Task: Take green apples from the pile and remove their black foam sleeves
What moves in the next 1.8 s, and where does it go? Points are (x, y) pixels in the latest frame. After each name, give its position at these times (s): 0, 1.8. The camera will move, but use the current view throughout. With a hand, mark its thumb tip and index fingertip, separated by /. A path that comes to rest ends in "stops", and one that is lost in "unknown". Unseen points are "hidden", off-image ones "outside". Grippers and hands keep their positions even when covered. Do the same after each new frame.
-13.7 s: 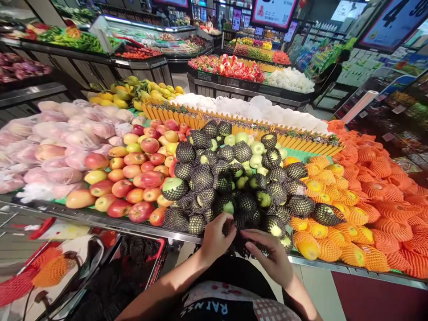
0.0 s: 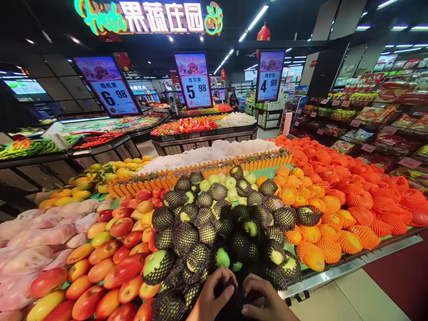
left hand: (232, 284)/(224, 288) (224, 175)/(211, 173)

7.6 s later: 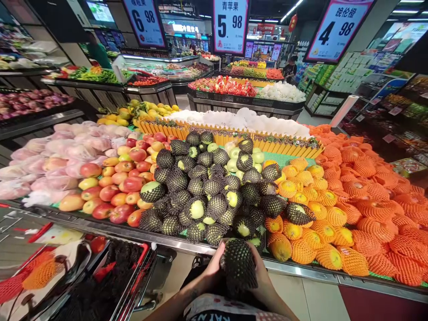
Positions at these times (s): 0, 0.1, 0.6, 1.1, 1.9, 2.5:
black foam net sleeve: (238, 266) (240, 259) (214, 237) (171, 224) (161, 236) (189, 183)
green apple: (237, 257) (239, 250) (208, 228) (174, 229) (158, 244) (197, 184)
left hand: (225, 243)/(240, 249) (224, 237)/(233, 240) (196, 242)/(193, 242) (165, 210)/(169, 221) (138, 268)/(175, 219) (195, 197)/(192, 171)

